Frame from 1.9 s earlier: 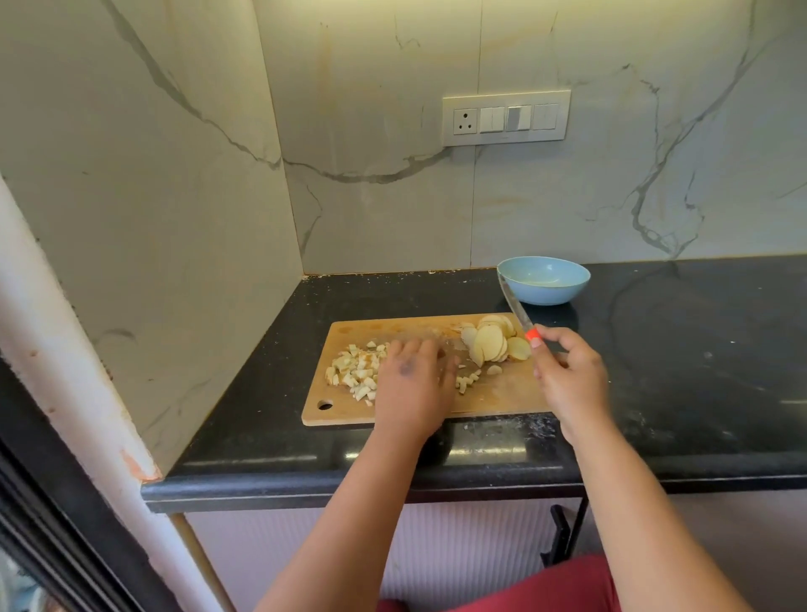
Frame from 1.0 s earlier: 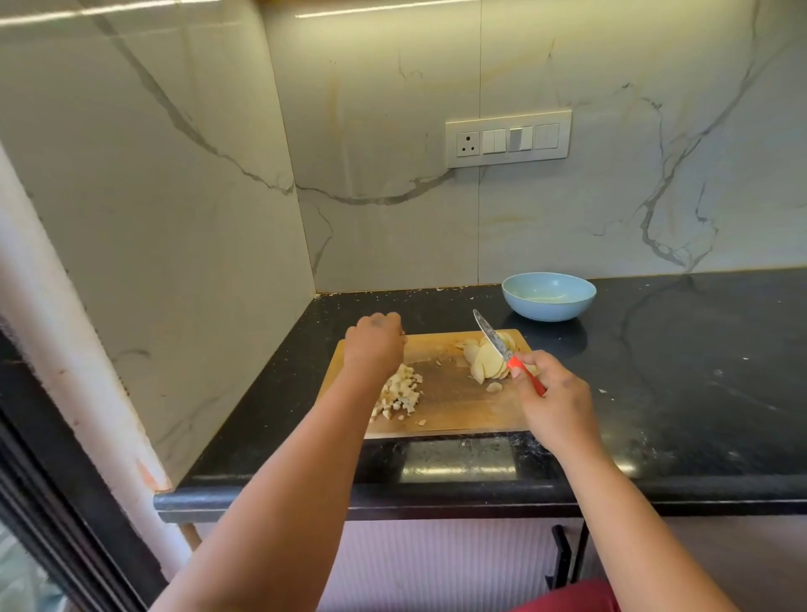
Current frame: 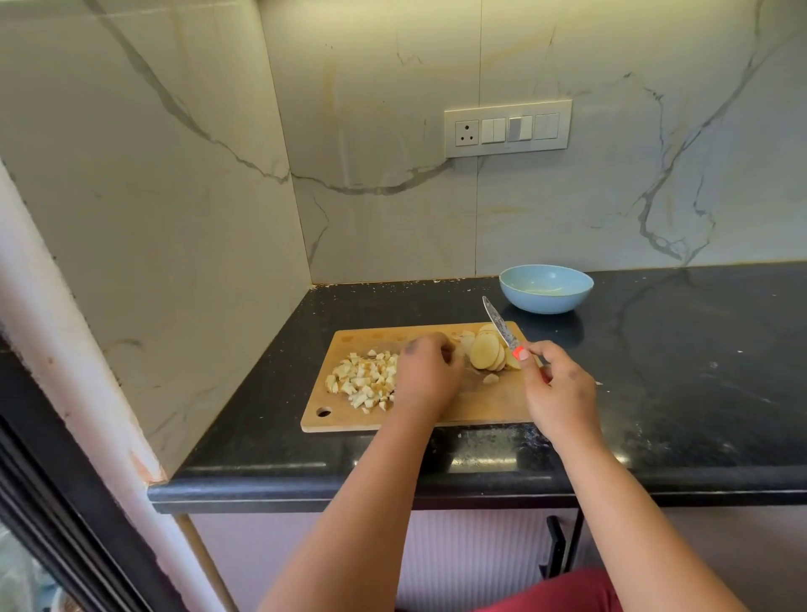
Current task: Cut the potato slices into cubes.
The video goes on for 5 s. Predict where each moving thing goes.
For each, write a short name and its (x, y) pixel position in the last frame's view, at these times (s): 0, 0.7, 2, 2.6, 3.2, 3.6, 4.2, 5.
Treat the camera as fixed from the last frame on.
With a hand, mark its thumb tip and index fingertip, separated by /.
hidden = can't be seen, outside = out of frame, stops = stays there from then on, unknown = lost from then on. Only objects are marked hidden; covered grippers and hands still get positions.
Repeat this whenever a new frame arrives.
red-handled knife: (513, 344) (478, 403) (531, 402) (480, 415) (494, 392) (466, 411) (482, 411) (510, 350)
small potato slice: (450, 355) (443, 391) (444, 393) (449, 388) (453, 389) stops
left hand: (455, 350)/(453, 354) (445, 386)/(438, 374) (456, 384)/(432, 370) (451, 387)/(438, 348) (446, 380)/(430, 355) (438, 386)/(434, 362) (439, 382)/(431, 359) (473, 402)/(480, 377)
right hand: (526, 349)/(518, 348) (493, 419)/(482, 414) (545, 409)/(534, 407) (498, 432)/(484, 418) (512, 403)/(499, 398) (479, 420)/(467, 411) (505, 431)/(485, 421) (518, 363)/(511, 353)

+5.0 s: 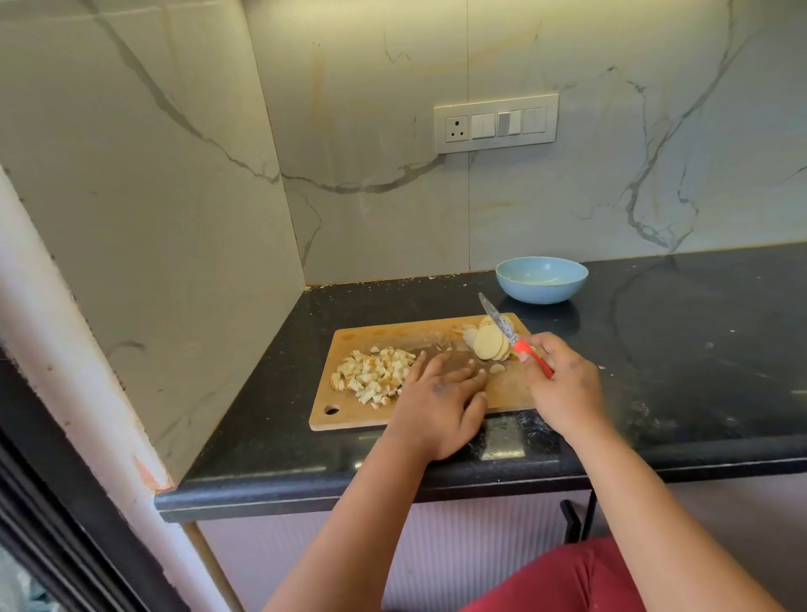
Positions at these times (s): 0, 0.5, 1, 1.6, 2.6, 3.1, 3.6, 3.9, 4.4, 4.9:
red-handled knife: (516, 338) (514, 341) (514, 341) (513, 341) (542, 332) (537, 331) (499, 380) (492, 404) (522, 397) (538, 385)
small potato piece: (497, 368) (497, 368) (497, 368) (497, 368) (497, 368) (494, 369) (464, 378) (457, 380) (463, 381) (470, 380)
stack of large potato slices: (488, 342) (488, 342) (488, 342) (488, 342) (489, 341) (469, 336) stops
left hand: (485, 391)/(487, 367) (428, 355)/(425, 336) (473, 377)/(473, 372) (436, 370)/(443, 358) (476, 344)/(477, 341) (493, 362)/(482, 362) (453, 371)/(451, 370) (442, 372)/(453, 368) (449, 374)/(449, 378) (472, 376)/(472, 355)
right hand: (525, 351)/(518, 341) (526, 350)/(518, 341) (526, 350)/(520, 340) (523, 351)/(518, 340) (543, 345)/(543, 332) (541, 345)/(537, 332) (511, 401)/(500, 384) (508, 419)/(496, 409) (543, 397)/(527, 395) (551, 402)/(537, 389)

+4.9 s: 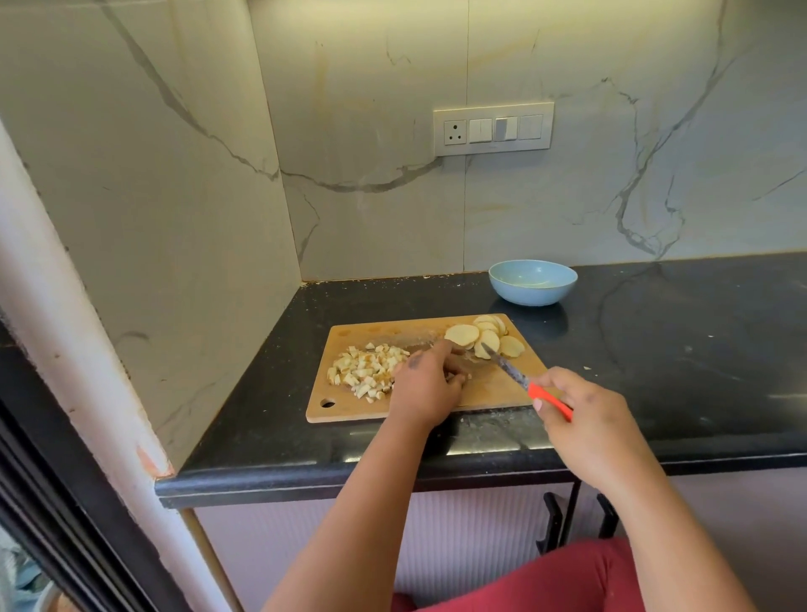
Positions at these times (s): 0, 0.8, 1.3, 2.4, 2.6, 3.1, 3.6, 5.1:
red-handled knife: (526, 382) (524, 394) (509, 342) (511, 338) (510, 338) (515, 337) (516, 335) (474, 376)
stack of large potato slices: (462, 334) (462, 334) (462, 334) (462, 334) (462, 334) (463, 335) (462, 345) (461, 372)
left hand: (464, 373)/(464, 353) (447, 369)/(436, 340) (476, 371)/(466, 367) (422, 346)/(428, 346) (394, 332)/(416, 329) (458, 332)/(453, 308) (468, 334)/(457, 325) (458, 375)/(459, 366)
right hand: (538, 399)/(524, 387) (543, 390)/(525, 387) (517, 357)/(510, 346) (520, 352)/(513, 338) (521, 352)/(513, 339) (522, 351)/(517, 335) (521, 351)/(517, 335) (495, 402)/(481, 396)

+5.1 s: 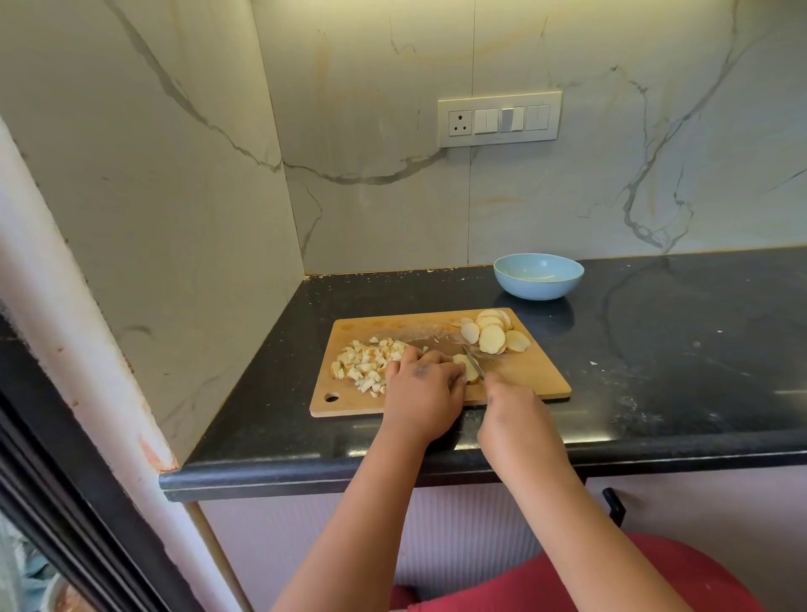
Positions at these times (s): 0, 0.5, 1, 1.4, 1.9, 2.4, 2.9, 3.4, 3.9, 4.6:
red-handled knife: (479, 371) (488, 382) (480, 375) (481, 383) (485, 378) (473, 376) (465, 381) (528, 338) (527, 334) (504, 375)
stack of large potato slices: (465, 367) (464, 368) (465, 368) (466, 368) (462, 370) (467, 369) (475, 367) (479, 369) (495, 366) (476, 363)
left hand: (463, 370)/(464, 361) (462, 370)/(461, 366) (461, 371)/(460, 368) (459, 371)/(457, 375) (457, 371)/(450, 384) (451, 373)/(447, 386) (451, 372)/(449, 384) (462, 364)/(449, 362) (494, 359)/(467, 349) (477, 367)/(470, 365)
right hand: (500, 397)/(486, 391) (505, 408)/(491, 396) (502, 398)/(485, 381) (503, 407)/(485, 388) (495, 394)/(484, 377) (494, 396)/(479, 382) (489, 400)/(475, 395) (536, 354)/(528, 349) (535, 352)/(528, 342) (517, 386)/(507, 380)

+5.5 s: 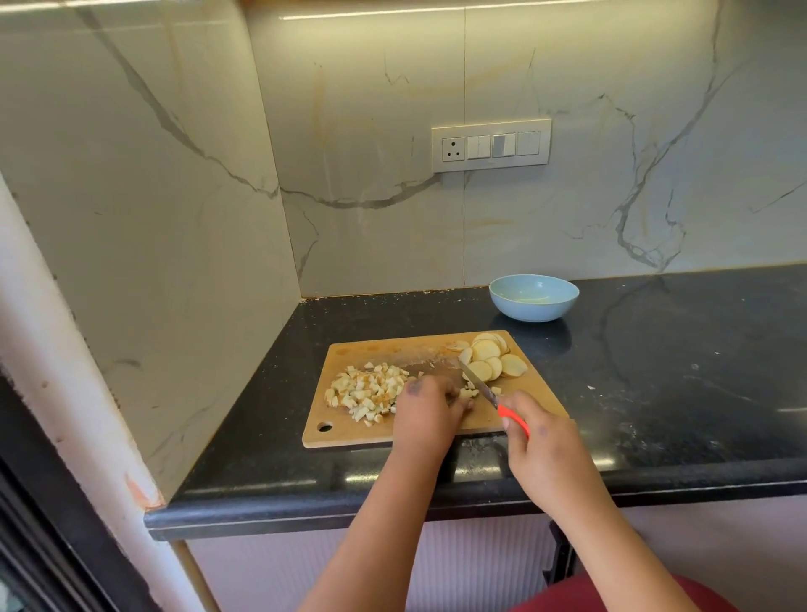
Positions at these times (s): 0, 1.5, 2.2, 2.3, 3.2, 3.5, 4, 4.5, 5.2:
red-handled knife: (494, 401) (484, 412) (479, 413) (476, 418) (513, 401) (535, 352) (526, 359) (520, 363) (513, 366)
stack of large potato slices: (469, 394) (463, 399) (458, 402) (467, 395) (470, 398) (470, 398) (498, 395) hidden hidden
left hand: (469, 391)/(456, 392) (453, 398)/(450, 391) (445, 401)/(446, 394) (443, 402)/(445, 396) (427, 393)/(427, 387) (442, 386)/(438, 374) (504, 392)/(498, 387) (437, 372)/(432, 372) (463, 372)/(458, 372)
right hand: (505, 419)/(494, 409) (500, 435)/(488, 421) (497, 434)/(484, 420) (494, 437)/(479, 424) (526, 408)/(518, 401) (543, 368)/(537, 353) (534, 369)/(528, 359) (528, 378)/(520, 368) (524, 381)/(514, 367)

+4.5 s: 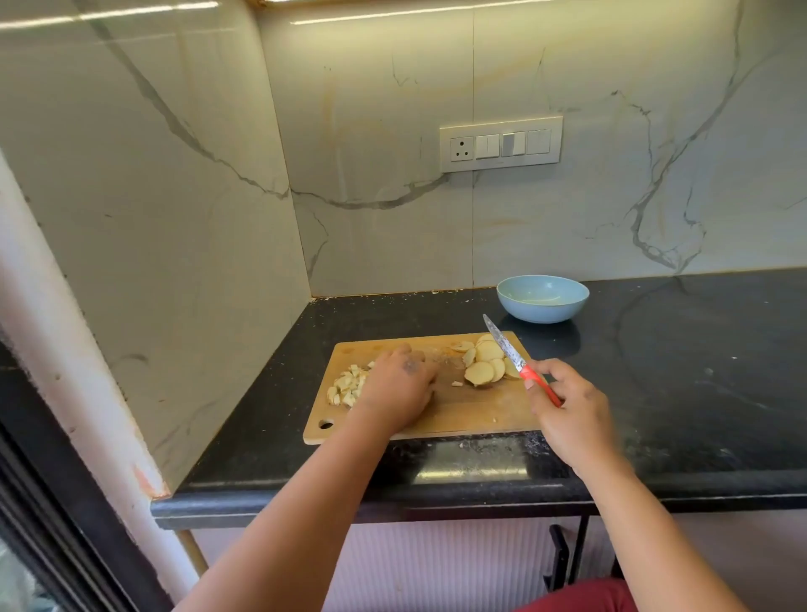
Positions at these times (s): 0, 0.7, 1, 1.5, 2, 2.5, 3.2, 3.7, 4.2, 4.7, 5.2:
red-handled knife: (521, 365) (514, 367) (514, 367) (522, 364) (520, 364) (518, 379) (479, 412) (472, 401) (473, 414) (474, 410) (463, 406)
stack of round potato slices: (479, 374) (479, 374) (479, 374) (489, 370) (474, 368) (450, 397) stops
left hand: (438, 372)/(433, 372) (464, 373)/(460, 373) (416, 356)/(425, 360) (494, 362)/(465, 357) (478, 365)/(463, 350) (439, 381)/(431, 384) (457, 394)/(447, 387) (454, 393)/(447, 391) (454, 392)/(445, 392) (453, 391)/(441, 393) (448, 394)/(443, 394)
right hand: (529, 380)/(521, 369) (525, 383)/(515, 369) (524, 383)/(516, 367) (532, 379)/(525, 366) (528, 382)/(523, 366) (530, 396)/(519, 379) (494, 430)/(482, 423) (493, 420)/(480, 406) (490, 430)/(473, 417) (490, 427)/(478, 408) (479, 417)/(467, 402)

